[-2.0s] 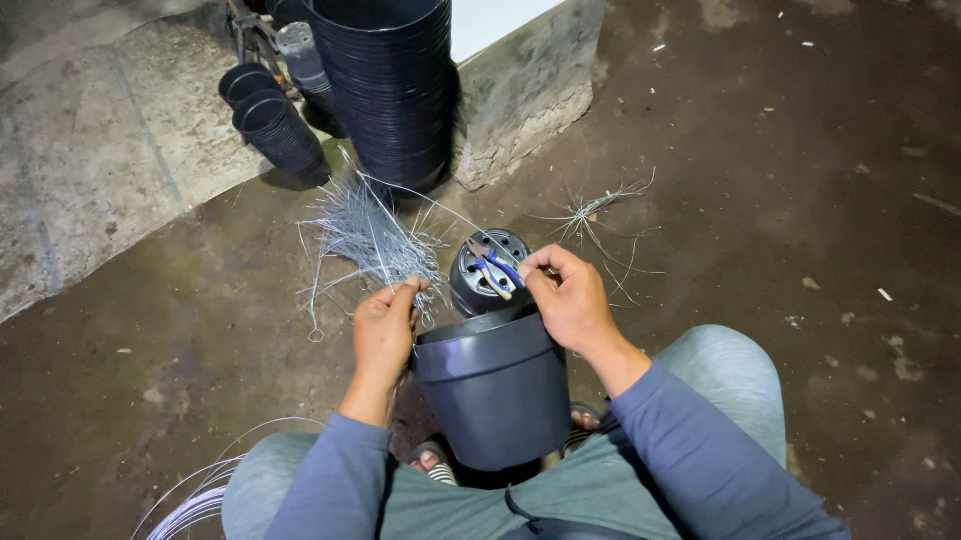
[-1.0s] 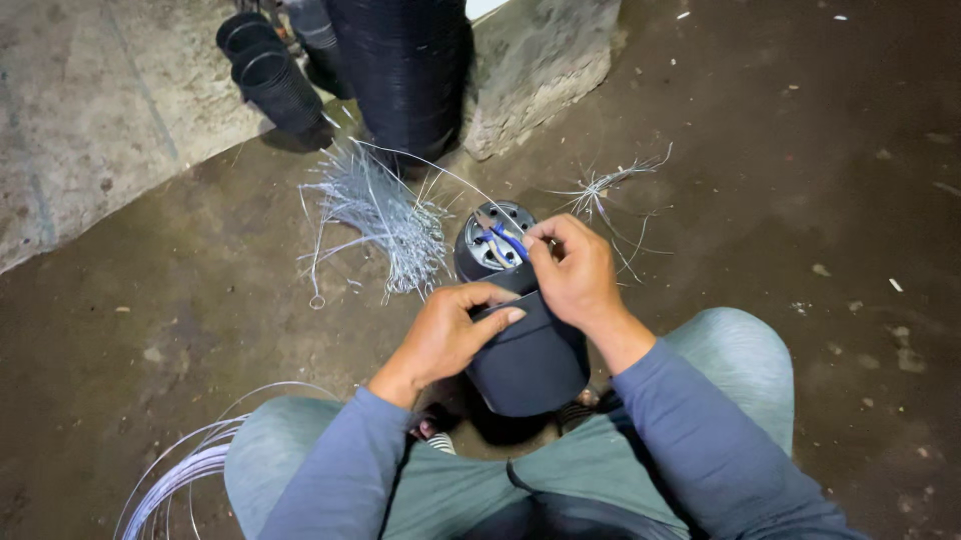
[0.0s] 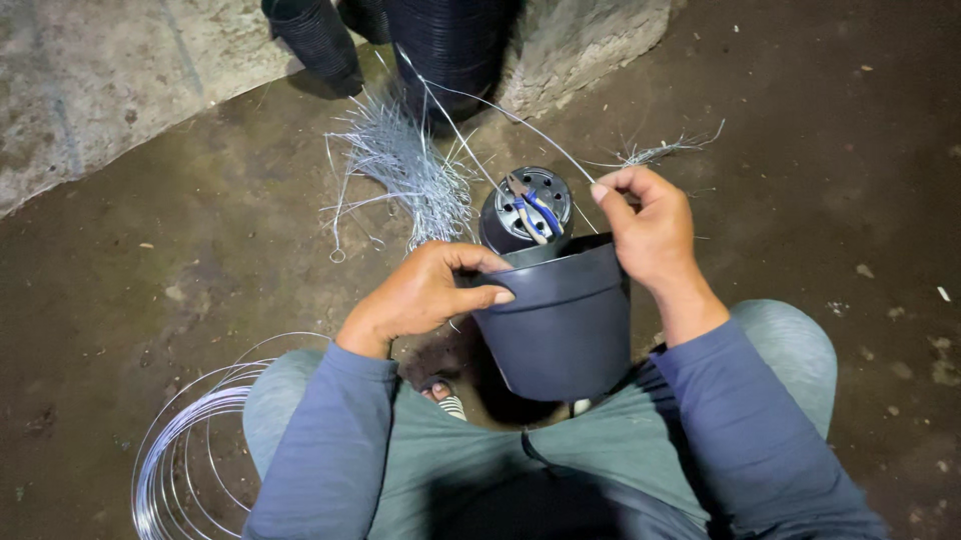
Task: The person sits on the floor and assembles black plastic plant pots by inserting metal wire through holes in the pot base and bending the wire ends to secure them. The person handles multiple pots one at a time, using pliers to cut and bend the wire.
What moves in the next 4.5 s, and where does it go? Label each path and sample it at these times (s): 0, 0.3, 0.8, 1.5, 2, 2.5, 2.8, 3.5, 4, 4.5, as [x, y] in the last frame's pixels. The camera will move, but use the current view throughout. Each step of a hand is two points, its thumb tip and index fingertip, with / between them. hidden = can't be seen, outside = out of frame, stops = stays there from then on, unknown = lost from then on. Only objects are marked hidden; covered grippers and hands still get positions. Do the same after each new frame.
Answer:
black plastic plant pot: [556, 318] [538, 356] [369, 388] [307, 333] [330, 320] [370, 334] [432, 350] [456, 334] [432, 356] [392, 294]
wire pot hanger with hook: [478, 120] [444, 134] [300, 224] [212, 207] [257, 192] [309, 208] [369, 225] [385, 189] [346, 176] [331, 126]
left hand: [508, 303]/[517, 282] [454, 340]/[465, 316] [367, 356]/[381, 335] [305, 285]/[321, 275] [313, 271]/[329, 261] [354, 284]/[368, 271] [420, 300]/[430, 284] [443, 290]/[448, 268] [420, 276]/[430, 265] [406, 306]/[417, 298]
right hand: [599, 189]/[599, 191] [588, 211]/[587, 210] [382, 273]/[383, 271] [326, 242]/[321, 234] [337, 253]/[336, 250] [382, 264]/[381, 261] [443, 289]/[442, 283] [460, 282]/[461, 274] [429, 290]/[446, 262] [416, 316]/[432, 298]

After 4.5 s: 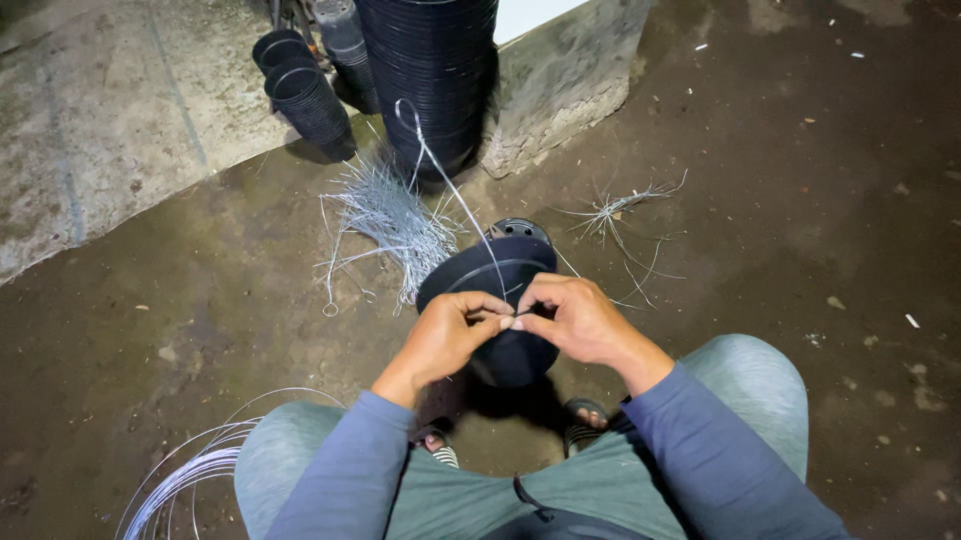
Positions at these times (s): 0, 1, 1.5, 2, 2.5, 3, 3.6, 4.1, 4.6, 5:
black plastic plant pot: [495, 310] [487, 338] [498, 352] [485, 358] [474, 343] [472, 345] [477, 347] [487, 352] [483, 340] [459, 328]
wire pot hanger with hook: [458, 202] [453, 268] [449, 258] [445, 264] [442, 261] [449, 264] [457, 245] [458, 240] [451, 228] [419, 256]
left hand: [506, 319]/[510, 314] [511, 336]/[513, 332] [503, 334]/[499, 326] [495, 334]/[494, 322] [477, 306]/[478, 316] [483, 315]/[483, 314] [500, 313]/[498, 307] [500, 307]/[498, 303] [501, 307]/[499, 304] [374, 227]/[355, 205]
right hand: [516, 324]/[524, 312] [509, 344]/[511, 332] [510, 344]/[506, 326] [496, 334]/[497, 334] [488, 331]/[488, 325] [486, 340]/[495, 336] [498, 321]/[507, 318] [502, 337]/[503, 327] [504, 336]/[508, 330] [492, 346]/[494, 341]

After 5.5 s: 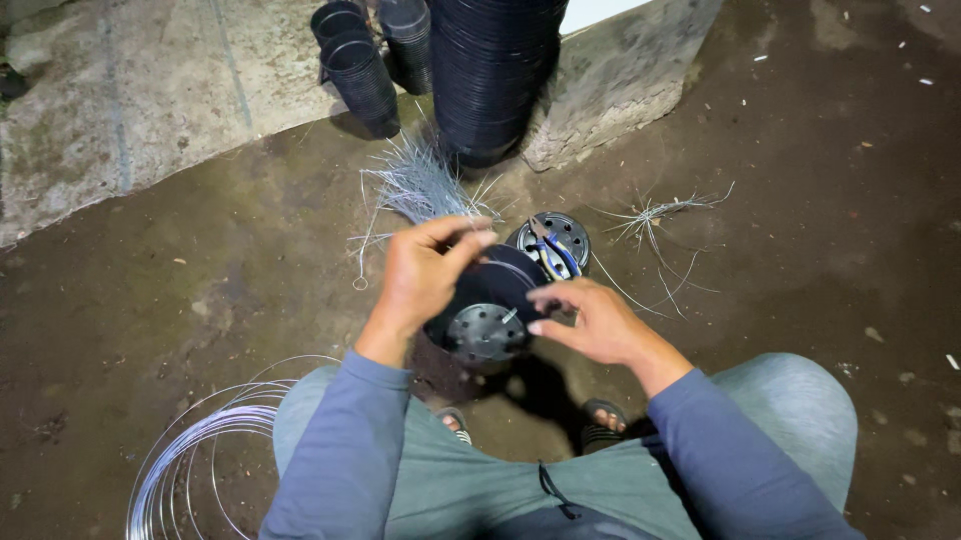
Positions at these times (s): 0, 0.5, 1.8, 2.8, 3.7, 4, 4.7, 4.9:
black plastic plant pot: [488, 307] [485, 320] [518, 290] [512, 289] [426, 365] [451, 338] [335, 203] [251, 203]
wire pot hanger with hook: [488, 255] [473, 249] [517, 224] [495, 247] [391, 295] [369, 290] hidden hidden
left hand: [486, 234]/[488, 223] [475, 245]/[474, 231] [516, 259]/[513, 251] [458, 319]/[445, 311] [395, 339]/[402, 317] [376, 312]/[360, 269] [252, 220]/[242, 236] [196, 218]/[205, 243]
right hand: [538, 330]/[530, 297] [508, 293]/[493, 265] [523, 198]/[525, 223] [534, 185]/[532, 217] [403, 258]/[422, 284] [389, 251]/[412, 274] [523, 180]/[530, 146] [517, 239]/[515, 204]

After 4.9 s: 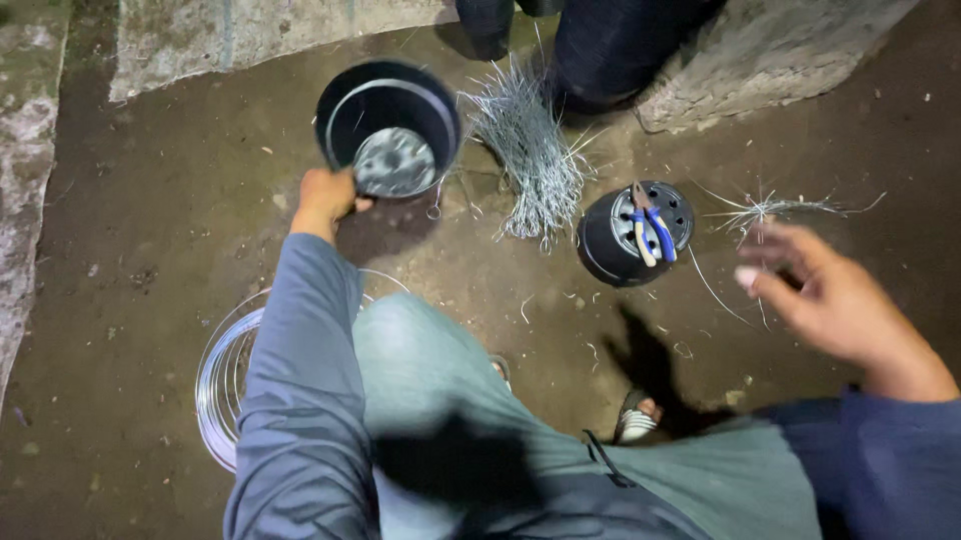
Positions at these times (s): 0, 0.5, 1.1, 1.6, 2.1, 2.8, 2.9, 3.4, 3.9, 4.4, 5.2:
black plastic plant pot: [387, 131] [355, 155] stops
bunch of thin wire strands: [451, 154] [451, 154] [451, 154] [451, 154] [456, 172] [413, 178] [370, 133] [648, 133] [639, 189] [653, 203] [614, 194]
left hand: [358, 152]/[358, 180] [325, 147]/[332, 165] [440, 132]/[412, 118] [461, 136]/[426, 108] [460, 166]/[451, 170] [460, 239]/[454, 248] [433, 206]/[431, 207] [830, 292]/[826, 285] [791, 284]/[806, 281] [807, 283]/[823, 276] [769, 260]/[783, 257]
right hand: [752, 278]/[755, 230] [722, 276]/[733, 248] [716, 266]/[726, 244] [726, 298]/[739, 283] [757, 325]/[772, 310] [825, 394]/[822, 342] [829, 406]/[824, 348] [883, 377]/[861, 325] [802, 326]/[771, 324] [797, 315]/[766, 329] [865, 307]/[841, 311]

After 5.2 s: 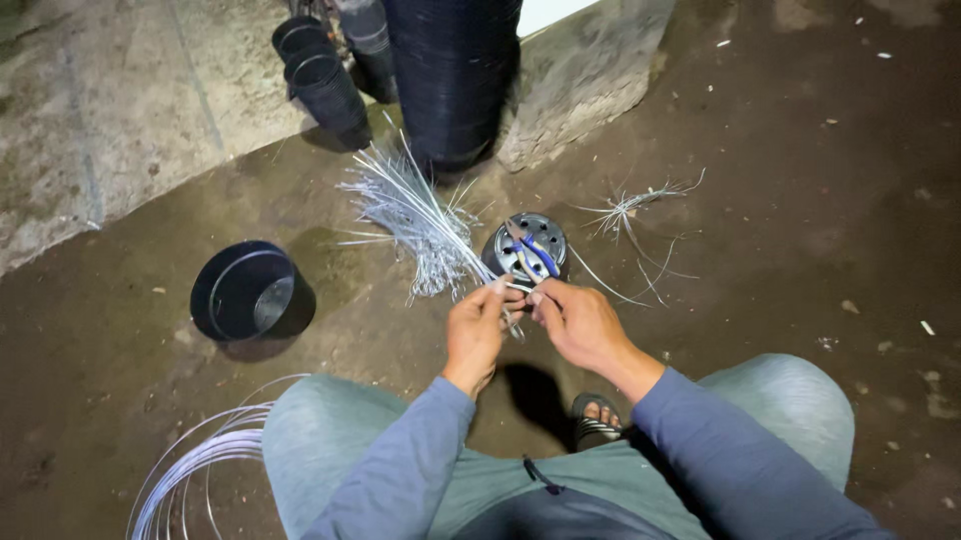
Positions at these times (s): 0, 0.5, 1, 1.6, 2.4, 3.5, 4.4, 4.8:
bunch of thin wire strands: [463, 252] [321, 236] [461, 240] [465, 240] [455, 240] [380, 207] [574, 242] [586, 249]
left hand: [501, 285]/[515, 279] [394, 255]/[405, 250] [496, 280]/[506, 271] [508, 288]/[509, 270] [499, 273]/[510, 265] [437, 230]/[452, 223] [555, 321]/[565, 325] [566, 328]/[573, 334]
right hand: [540, 299]/[537, 304] [572, 272]/[561, 281] [531, 305]/[524, 324] [528, 305]/[516, 307] [525, 307]/[514, 322] [517, 353]/[509, 336] [571, 312]/[564, 311] [589, 317]/[580, 315]

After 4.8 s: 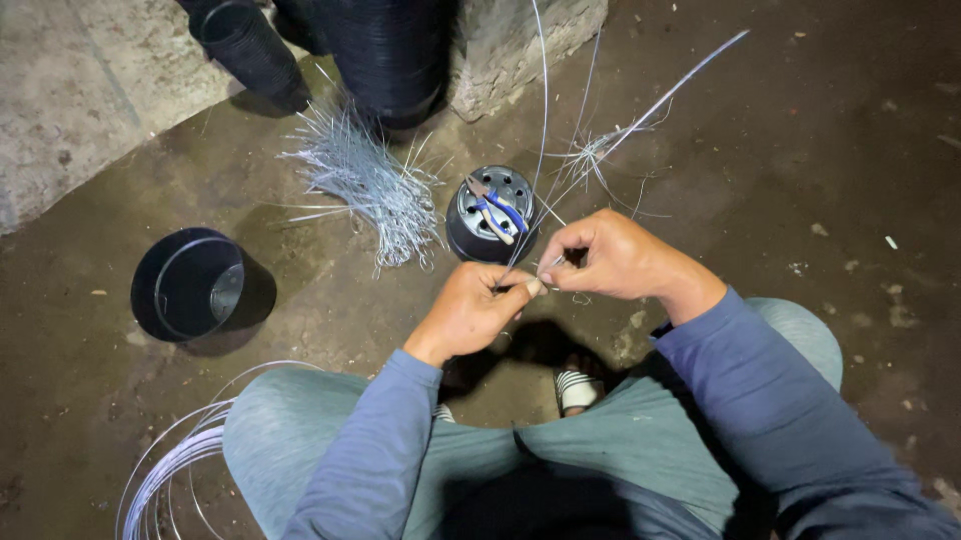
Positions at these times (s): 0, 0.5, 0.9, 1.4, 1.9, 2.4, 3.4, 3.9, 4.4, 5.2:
bunch of thin wire strands: [544, 202] [528, 182] [503, 173] [464, 172] [465, 191] [433, 246] [509, 269] [521, 279] [524, 281] [535, 231]
left hand: [531, 290]/[540, 295] [527, 269]/[534, 281] [517, 255]/[518, 240] [473, 231]/[491, 221] [484, 236]/[500, 220] [375, 172]/[394, 156] [501, 229]/[512, 232] [525, 255]/[523, 259] [522, 254]/[519, 261] [499, 265]/[500, 253]
right hand: [553, 277]/[544, 275] [542, 270]/[547, 257] [529, 241]/[540, 239] [526, 264]/[529, 259] [495, 281]/[492, 279] [498, 306]/[498, 319] [539, 239]/[532, 164] [541, 245]/[539, 235] [540, 251]/[541, 241] [602, 166]/[624, 117]

